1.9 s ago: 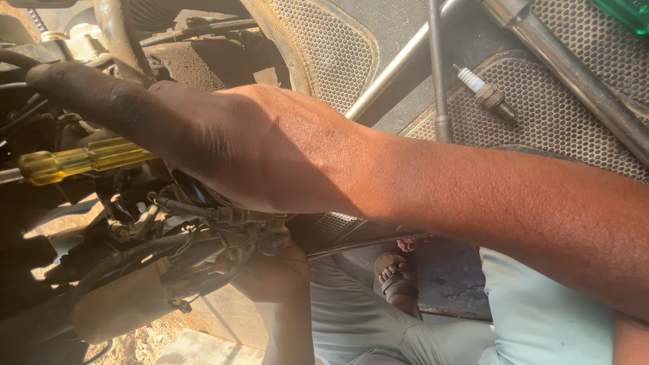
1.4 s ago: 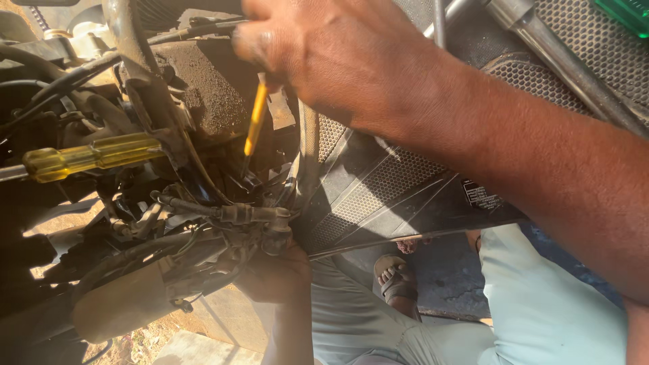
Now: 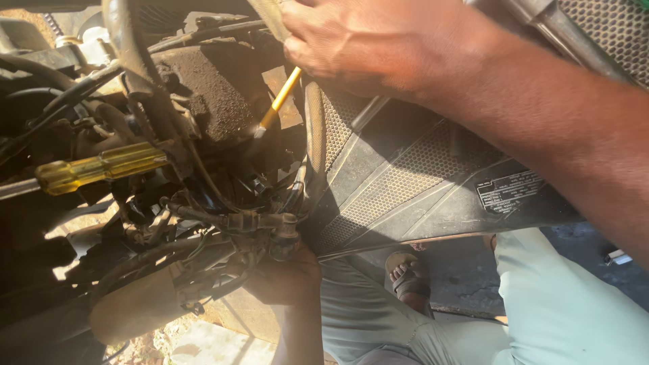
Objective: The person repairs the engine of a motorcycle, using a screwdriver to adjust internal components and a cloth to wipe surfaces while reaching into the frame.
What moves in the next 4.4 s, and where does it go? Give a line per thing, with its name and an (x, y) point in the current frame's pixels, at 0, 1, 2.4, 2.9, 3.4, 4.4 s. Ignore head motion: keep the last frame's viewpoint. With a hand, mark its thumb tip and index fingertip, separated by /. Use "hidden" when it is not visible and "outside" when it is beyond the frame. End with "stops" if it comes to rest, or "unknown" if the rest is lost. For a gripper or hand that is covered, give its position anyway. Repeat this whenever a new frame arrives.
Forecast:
left hand: (273, 234)/(246, 231) (296, 236)/(282, 228) (296, 230)/(293, 228) (310, 238)/(277, 235) (304, 243)/(272, 234) (281, 233)/(257, 212)
right hand: (311, 58)/(307, 45) (238, 141)/(244, 137) (235, 160)/(244, 150) (232, 167)/(245, 155) (283, 184)/(294, 168) (272, 203)/(282, 186)

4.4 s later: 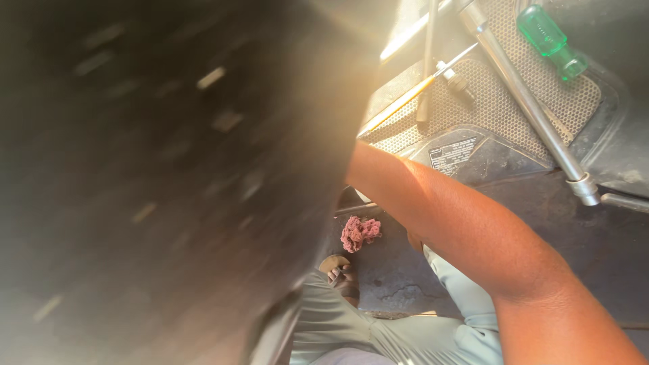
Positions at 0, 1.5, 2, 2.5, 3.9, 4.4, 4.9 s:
short chrome spark plug socket: hidden hidden (259, 140) (320, 166) hidden hidden hidden
left hand: (246, 212)/(219, 192) (211, 214)/(211, 182) (202, 219)/(211, 187) (280, 243)/(260, 226) unknown
right hand: (254, 161)/(259, 152) (234, 153)/(241, 162) (247, 135)/(257, 129) (314, 191)/(337, 192) (318, 226)/(319, 216) (314, 241)/(311, 231) (319, 238)/(315, 228)

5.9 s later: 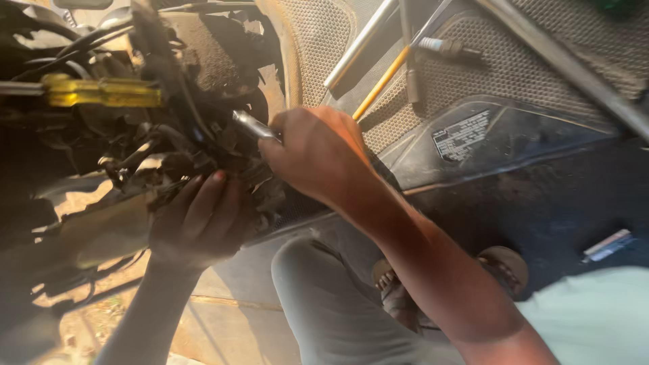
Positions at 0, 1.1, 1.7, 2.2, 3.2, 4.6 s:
left hand: (248, 197)/(241, 191) (195, 223)/(193, 216) (202, 219)/(204, 203) (224, 219)/(228, 197) (211, 210)/(214, 201) (196, 217)/(199, 207)
right hand: (268, 139)/(275, 139) (291, 75)/(288, 79) (290, 78)/(288, 81) (287, 72)/(287, 76) (265, 102)/(269, 99) (250, 96)/(255, 102)

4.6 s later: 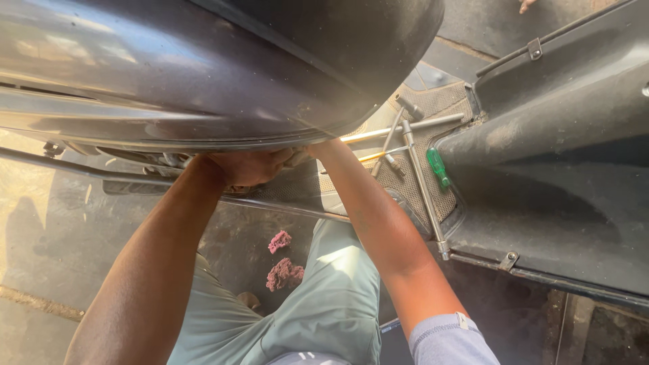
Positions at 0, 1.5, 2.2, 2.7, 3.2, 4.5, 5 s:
left hand: (274, 154)/(277, 149) (265, 154)/(280, 144) (283, 168)/(298, 155) (313, 170)/(319, 162) (357, 193)/(365, 179) (272, 142)/(276, 126) (279, 152)/(292, 133)
right hand: (292, 105)/(286, 108) (279, 101)/(271, 105) (303, 114)/(289, 117) (314, 119)/(304, 125) (277, 150)/(272, 155) (300, 120)/(293, 115) (278, 85)/(269, 84)

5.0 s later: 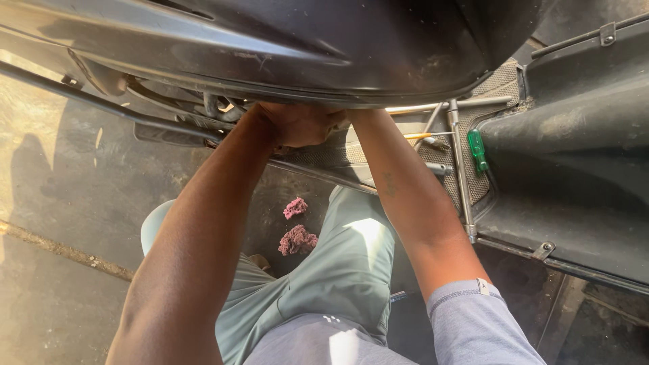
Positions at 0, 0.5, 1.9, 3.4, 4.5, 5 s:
left hand: (337, 128)/(353, 110) (315, 117)/(323, 102) (246, 142)/(235, 124) (246, 115)/(254, 108) (288, 122)/(290, 100) (291, 126)/(295, 108)
right hand: (337, 52)/(328, 50) (331, 47)/(322, 44) (311, 140)/(306, 127) (334, 138)/(328, 124) (332, 118)/(332, 101) (348, 94)/(334, 94)

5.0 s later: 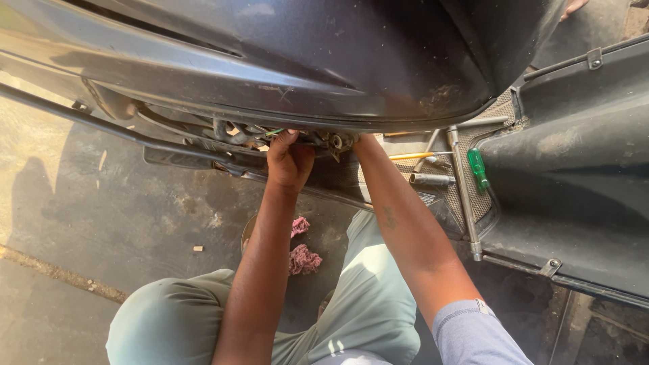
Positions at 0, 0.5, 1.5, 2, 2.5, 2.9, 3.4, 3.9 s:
left hand: (294, 132)/(297, 113) (286, 126)/(291, 105) (282, 125)/(288, 104) (290, 128)/(300, 112) (294, 128)/(300, 112) (289, 129)/(295, 111) (291, 127)/(297, 117) (282, 122)/(282, 106)
right hand: (348, 96)/(333, 96) (383, 121)/(357, 126) (323, 138)/(322, 121) (327, 142)/(330, 126) (331, 142)/(334, 124) (327, 141)/(330, 124) (330, 137)/(331, 120) (330, 122)/(327, 117)

